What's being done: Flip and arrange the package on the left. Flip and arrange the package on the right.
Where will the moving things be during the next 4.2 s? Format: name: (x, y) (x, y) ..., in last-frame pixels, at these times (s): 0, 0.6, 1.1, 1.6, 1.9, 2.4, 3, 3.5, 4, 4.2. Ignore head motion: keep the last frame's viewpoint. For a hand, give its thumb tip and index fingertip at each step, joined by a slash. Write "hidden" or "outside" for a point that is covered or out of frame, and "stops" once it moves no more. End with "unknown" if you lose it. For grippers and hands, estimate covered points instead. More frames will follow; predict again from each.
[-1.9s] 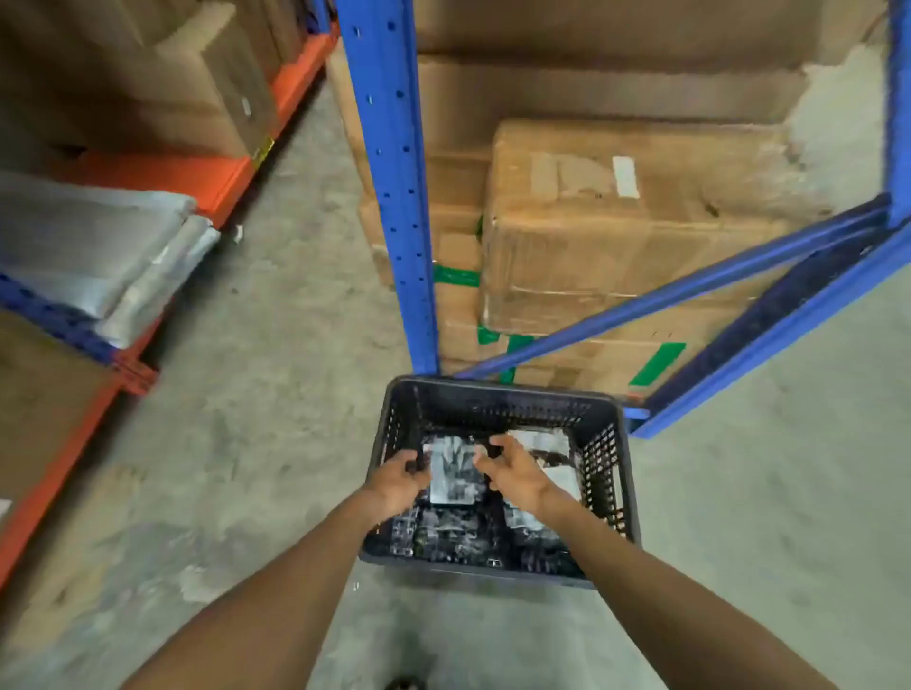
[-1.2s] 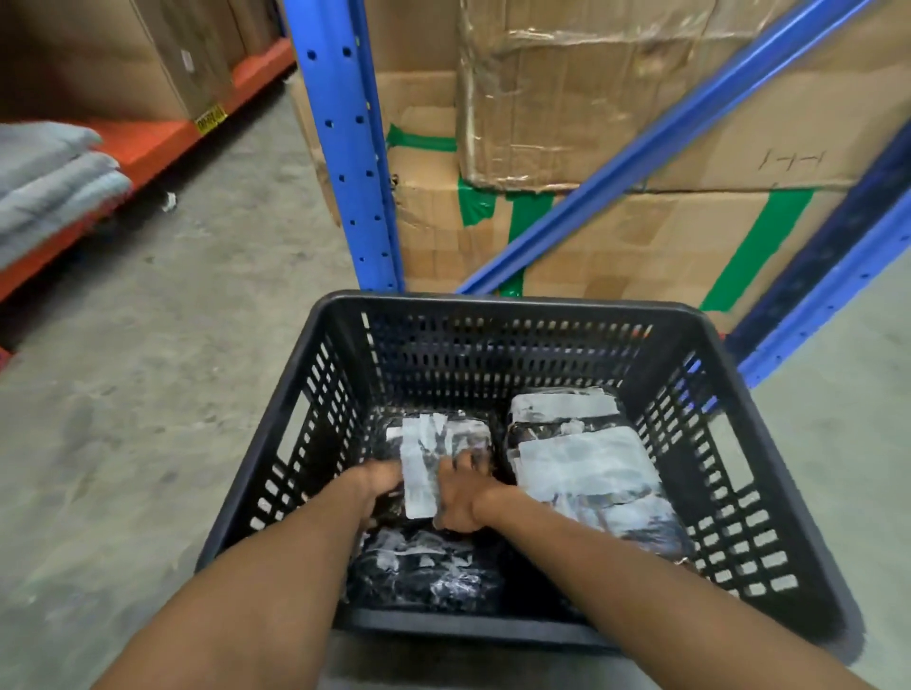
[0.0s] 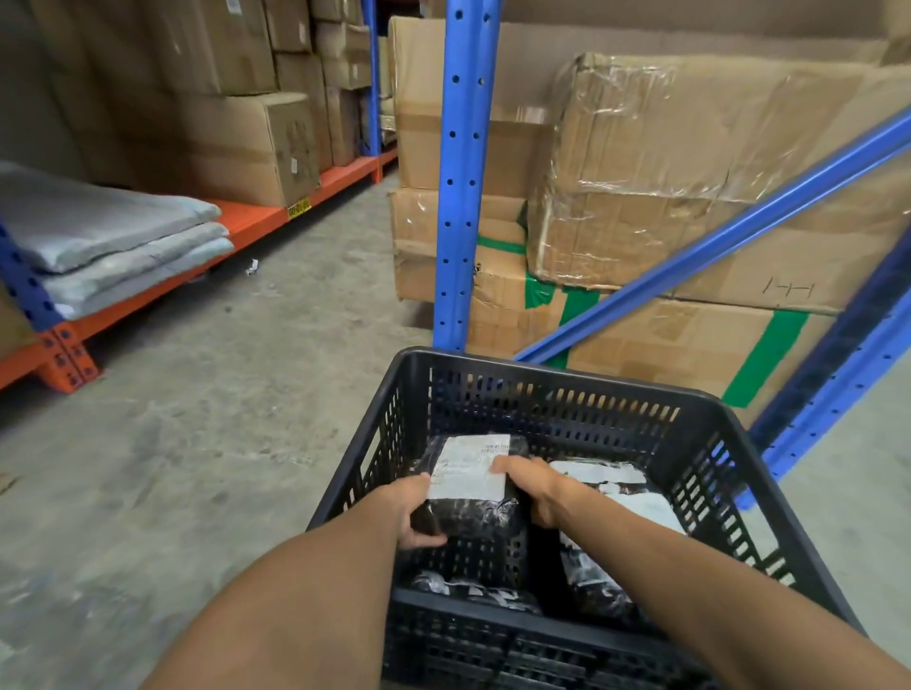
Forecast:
black wrapped package with white label: (470, 485) (462, 507) (469, 562) stops
black wrapped package with white label: (470, 595) (470, 595) (477, 586) (523, 517) (519, 470) (467, 480) (487, 498) (500, 543) stops
black wrapped package with white label: (626, 538) (626, 538) (626, 538) (626, 538) (626, 538) (626, 538) (626, 538) (628, 553) (548, 438) (510, 444)
left hand: (438, 479)/(441, 504) (436, 511)/(419, 507) (455, 576)/(434, 589) (433, 422)/(436, 451) (471, 438)/(472, 474) (424, 475)/(418, 469) (459, 463)/(468, 449) (598, 517)/(552, 522) (486, 372)/(521, 423) (478, 414)/(489, 423)
right hand: (488, 470)/(501, 473) (480, 516)/(486, 483) (464, 585)/(474, 582) (513, 477)/(516, 440) (535, 427)/(530, 424) (480, 475)/(498, 468) (521, 443)/(525, 414) (622, 532)/(653, 473) (591, 474)/(580, 400) (596, 468)/(535, 422)

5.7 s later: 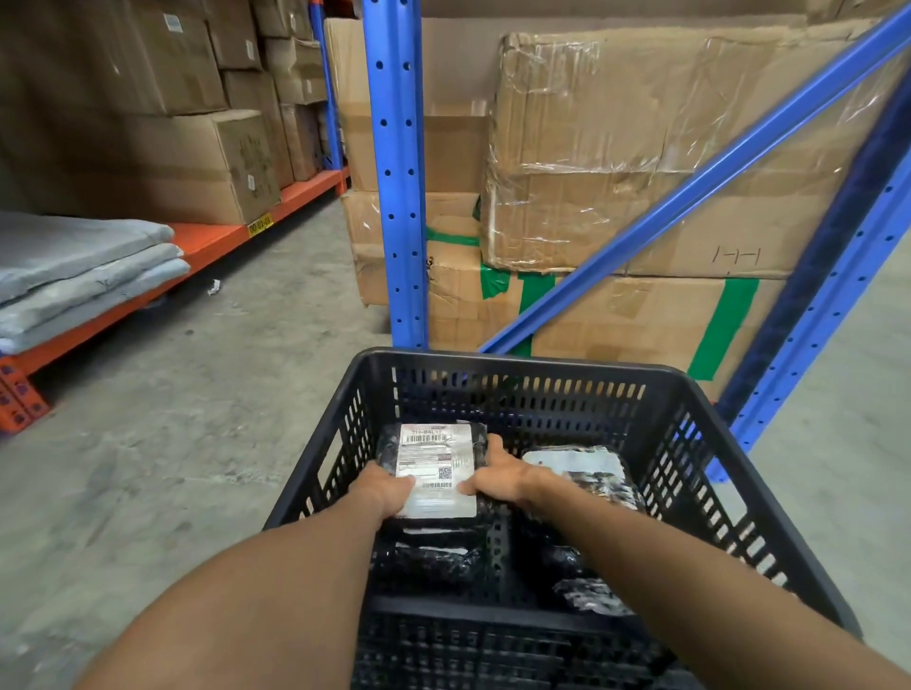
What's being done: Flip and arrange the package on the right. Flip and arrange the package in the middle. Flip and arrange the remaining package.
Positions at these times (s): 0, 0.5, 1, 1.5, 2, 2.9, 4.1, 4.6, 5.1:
black wrapped package with white label: (434, 471) (433, 518) stops
black wrapped package with white label: (581, 481) (581, 481) (594, 488) (603, 499) (579, 404) (420, 464) (442, 450) (428, 440) (428, 440)
black wrapped package with white label: (564, 558) (564, 558) (564, 558) (564, 558) (564, 558) (564, 558) (564, 558) (601, 525) (598, 521)
left hand: (413, 475)/(394, 471) (494, 442)/(496, 410) (555, 470)/(519, 473) (572, 470)/(548, 497) (470, 351)/(531, 405) (375, 406)/(406, 426) (460, 393)/(473, 376) (561, 486)/(540, 492) (561, 521)/(549, 531)
right hand: (456, 485)/(485, 442) (561, 467)/(578, 420) (611, 479)/(613, 476) (607, 481)/(620, 488) (620, 440)/(587, 366) (465, 439)/(474, 456) (567, 459)/(579, 448) unknown

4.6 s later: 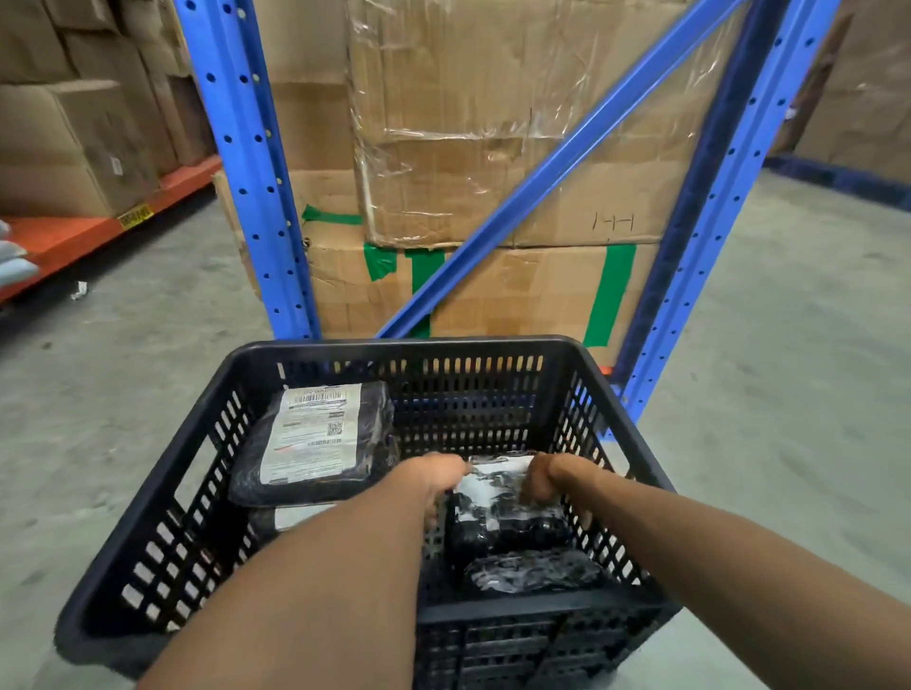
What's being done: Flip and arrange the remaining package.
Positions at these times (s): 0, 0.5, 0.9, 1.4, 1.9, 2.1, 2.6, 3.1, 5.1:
black wrapped package with white label: (501, 501) (507, 492) (504, 468) (488, 448) (478, 454) (477, 455) (485, 464) (480, 509) (480, 509)
black wrapped package with white label: (532, 572) (532, 572) (532, 572) (532, 572) (532, 572) (532, 572) (532, 572) (532, 572) (474, 472)
left hand: (465, 467)/(449, 475) (472, 502)/(463, 512) (472, 422)/(463, 452) (419, 369)/(420, 415) (442, 423)/(430, 416) (438, 452)/(425, 442) (455, 486)/(440, 477) (471, 484)/(464, 483) (463, 474)/(424, 458)

